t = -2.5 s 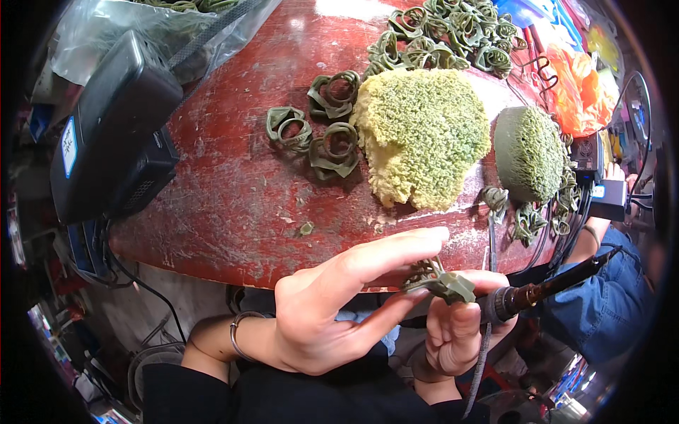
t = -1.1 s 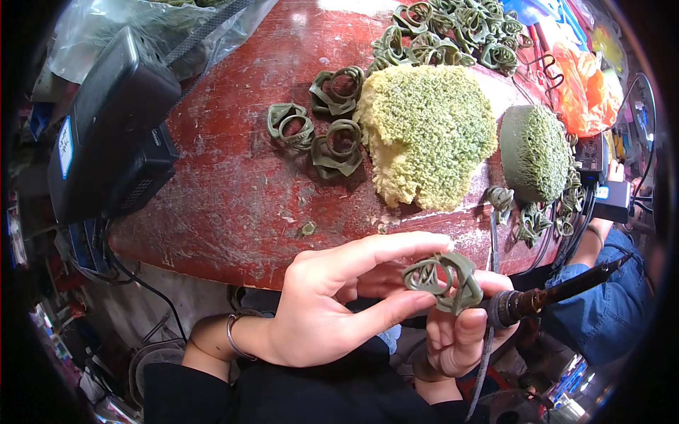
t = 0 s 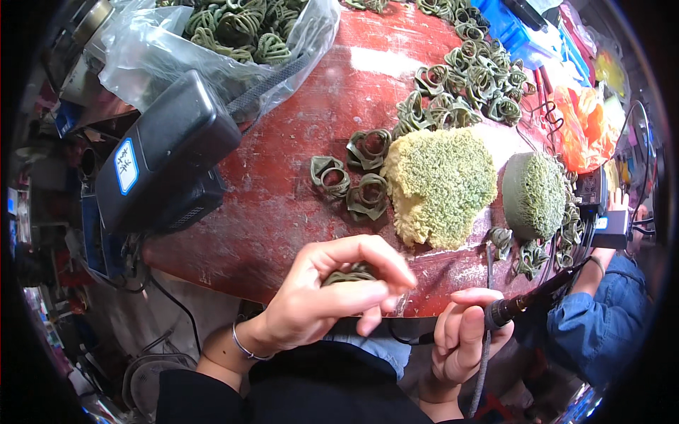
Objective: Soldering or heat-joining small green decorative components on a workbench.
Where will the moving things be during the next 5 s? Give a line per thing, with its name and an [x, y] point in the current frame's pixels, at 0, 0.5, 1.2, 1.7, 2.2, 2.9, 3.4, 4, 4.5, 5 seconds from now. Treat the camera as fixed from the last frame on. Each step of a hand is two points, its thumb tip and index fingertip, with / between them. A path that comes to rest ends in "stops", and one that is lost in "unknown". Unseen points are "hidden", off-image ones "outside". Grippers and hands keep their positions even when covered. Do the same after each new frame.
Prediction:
black soldering iron: [511, 307] [506, 306] [488, 306] [499, 309] [507, 314] [501, 311] [487, 309] [488, 304] [487, 310] [495, 304]
thin metal file with blade tip: [487, 334] [480, 334] [468, 336] [474, 340] [478, 341] [480, 337] [471, 340] [471, 339] [469, 343] [475, 339]
green wax ring piece: [348, 281] [332, 245] [373, 307] [381, 309] [376, 312] [369, 304] [369, 306] [372, 310] [362, 317] hidden
green wax ring piece: [368, 197] [390, 242] [441, 290] [444, 299] [440, 297] [433, 291] [432, 293] [437, 293] [434, 301] [436, 309]
left hand: [376, 293]/[404, 280] [386, 266]/[383, 250] [417, 319]/[410, 294] [432, 335]/[426, 273] [425, 328]/[429, 269] [410, 292]/[429, 271] [413, 293]/[435, 259] [413, 299]/[429, 251] [408, 294]/[425, 265] [417, 300]/[430, 272]
right hand: [483, 305]/[460, 297] [466, 305]/[448, 300] [437, 310]/[437, 289] [442, 320]/[443, 301] [451, 318]/[445, 302] [449, 311]/[449, 287] [432, 318]/[433, 291] [438, 320]/[444, 294] [415, 332]/[432, 300] [443, 331]/[437, 301]

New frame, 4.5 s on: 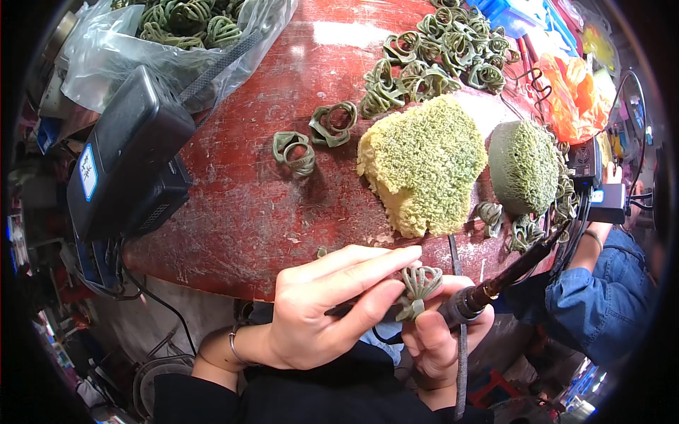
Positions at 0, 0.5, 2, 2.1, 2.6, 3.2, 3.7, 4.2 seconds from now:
black soldering iron: [481, 295] [489, 289] [470, 298] [471, 306] [508, 303] [510, 311] [525, 356] [523, 368]
thin metal file with blade tip: [463, 331] [468, 328] [457, 333] [457, 337] [476, 334] [502, 304] [492, 324] [501, 342]
green wax ring piece: [342, 308] hidden [348, 298] [345, 294] [337, 300] [344, 294] [359, 308] [353, 309]
green wax ring piece: [418, 289] [421, 299] [407, 281] [401, 278] [397, 292] [406, 294] [420, 316] [421, 303]
left hand: [390, 281]/[407, 249] [401, 289]/[413, 257] [400, 321]/[411, 246] [394, 315]/[406, 240] [373, 284]/[409, 254] [399, 312]/[409, 257] [411, 326]/[425, 281] [407, 336]/[419, 272]
right hand: [403, 321]/[420, 286] [432, 321]/[425, 286] [409, 311]/[411, 287] [408, 314]/[408, 287] [448, 307]/[437, 290] [479, 294]/[466, 273] [469, 323]/[470, 303] [479, 344]/[455, 312]

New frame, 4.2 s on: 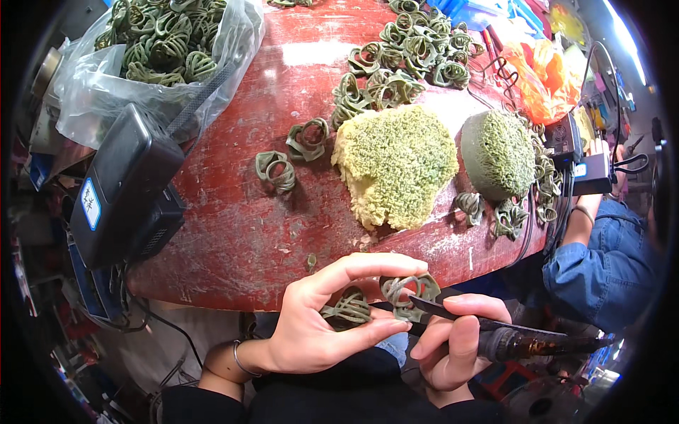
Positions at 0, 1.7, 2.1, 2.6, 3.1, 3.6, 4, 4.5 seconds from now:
black soldering iron: [520, 346] [534, 309] [502, 318] [493, 298] [497, 299] [512, 299] stops
thin metal file with blade tip: [493, 323] [509, 295] [486, 290] [478, 266] [474, 271] [488, 276] stops
green wax ring piece: [346, 308] [343, 304] [346, 305] [367, 309] [368, 321] [358, 316] [360, 315] [362, 307]
green wax ring piece: [410, 296] [404, 300] [405, 294] [414, 294] [416, 308] [416, 299] [418, 300] [418, 288]
left hand: [401, 329]/[404, 267] [397, 317]/[397, 267] [392, 280]/[400, 257] [415, 335]/[416, 254] [417, 348]/[420, 263] [416, 333]/[407, 260] [414, 330]/[406, 260] [413, 327]/[404, 248]
right hand: [470, 327]/[445, 300] [498, 286]/[476, 280] [436, 309]/[425, 291] [425, 300]/[422, 278] [421, 300]/[414, 292] [453, 291]/[433, 291] [458, 290]/[438, 290] [458, 288]/[439, 288]

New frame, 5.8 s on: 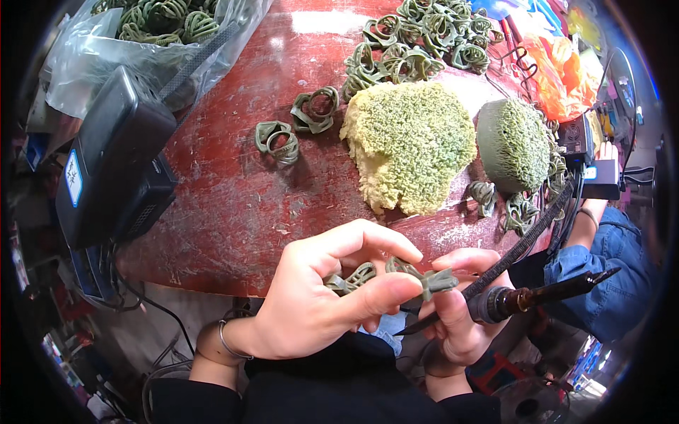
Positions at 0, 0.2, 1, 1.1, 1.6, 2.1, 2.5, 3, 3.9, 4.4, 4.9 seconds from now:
black soldering iron: [516, 300] [520, 306] [511, 319] [508, 316] [503, 315] [529, 299] [449, 275] [440, 279] stops
thin metal file with blade tip: [490, 276] [497, 281] [491, 287] [490, 284] [489, 281] [510, 282] [462, 302] [453, 303] stops
green wax ring piece: [351, 280] [350, 288] [346, 295] [350, 296] [340, 305] [337, 288] [323, 272] [331, 271] hidden hidden hidden
green wax ring piece: [422, 279] [433, 277] [434, 275] [432, 273] [422, 277] [391, 269] [375, 251] [383, 248] hidden hidden hidden
left hand: [420, 284]/[410, 254] [418, 311]/[412, 243] [405, 302]/[409, 234] [404, 295]/[406, 232] [404, 331]/[414, 244] [395, 303]/[391, 225] [381, 282]/[361, 210] [388, 282]/[364, 206] unknown
right hand: [438, 294]/[444, 259] [446, 291]/[459, 261] [433, 308]/[451, 272] [427, 305]/[448, 271] [413, 314]/[443, 281] [473, 280]/[474, 265] [435, 293]/[451, 273] [419, 291]/[439, 274] stops

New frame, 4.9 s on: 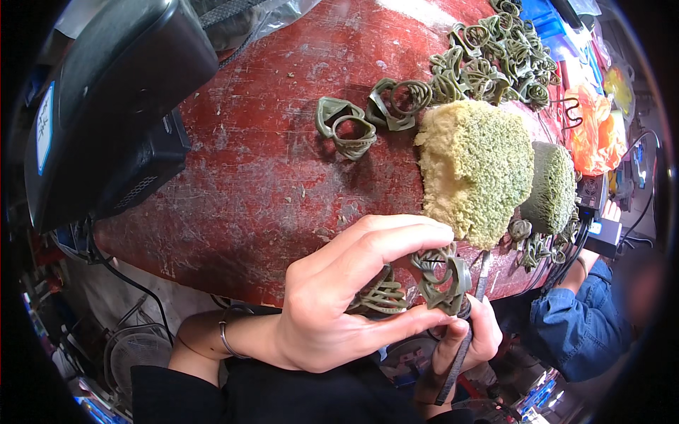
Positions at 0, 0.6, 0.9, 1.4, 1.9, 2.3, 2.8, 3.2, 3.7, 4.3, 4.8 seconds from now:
black soldering iron: [465, 305] [469, 304] [468, 308] [470, 307] [472, 308] [475, 303] [473, 300] [468, 300] [461, 300] [475, 300] [478, 298]
green wax ring piece: hidden [384, 295] [386, 301] [387, 300] [387, 300] [385, 297] [376, 295] [359, 289] [352, 279] [368, 290] [372, 302]
green wax ring piece: hidden [444, 280] [446, 283] [447, 283] [446, 284] [444, 279] [442, 278] [431, 277] [419, 267] [425, 284] [434, 295]
right hand: [448, 316]/[456, 296] [458, 317]/[455, 300] [455, 317]/[455, 300] [455, 315]/[457, 299] [457, 316]/[457, 299] [465, 319]/[462, 295] [468, 318]/[458, 297] [464, 319]/[455, 299] [454, 316]/[452, 301] [474, 320]/[456, 298] [481, 320]/[458, 298]

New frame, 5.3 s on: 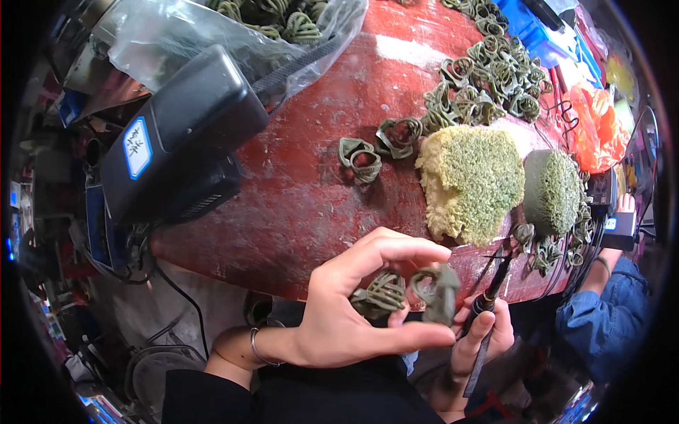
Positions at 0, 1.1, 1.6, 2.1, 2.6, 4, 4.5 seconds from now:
black soldering iron: [488, 296] [484, 299] [498, 286] [500, 305] [501, 313] [521, 304] [508, 326]
thin metal file with blade tip: [488, 332] [488, 331] [504, 321] [495, 340] [493, 337] [501, 334] [497, 339]
green wax ring piece: [378, 295] [371, 278] [367, 278] [363, 282] [387, 294] [405, 310] [396, 302]
green wax ring piece: [435, 293] [381, 288] [388, 288] [395, 277] [404, 278] [391, 298] [380, 287]
green wax ring piece: [360, 160] [445, 270] [445, 266] [447, 263] [457, 288] [466, 304] [458, 281]
left hand: [435, 330]/[434, 247] [429, 301]/[424, 275] [432, 304]/[422, 250] [434, 302]/[423, 236] [428, 304]/[455, 255] [446, 337]/[458, 276] [438, 316]/[445, 254]
right hand: [489, 316]/[473, 302] [484, 315]/[470, 303] [481, 296]/[501, 295] [492, 319]/[487, 301] [444, 313]/[467, 277] [466, 318]/[477, 311] [446, 334]/[468, 293]

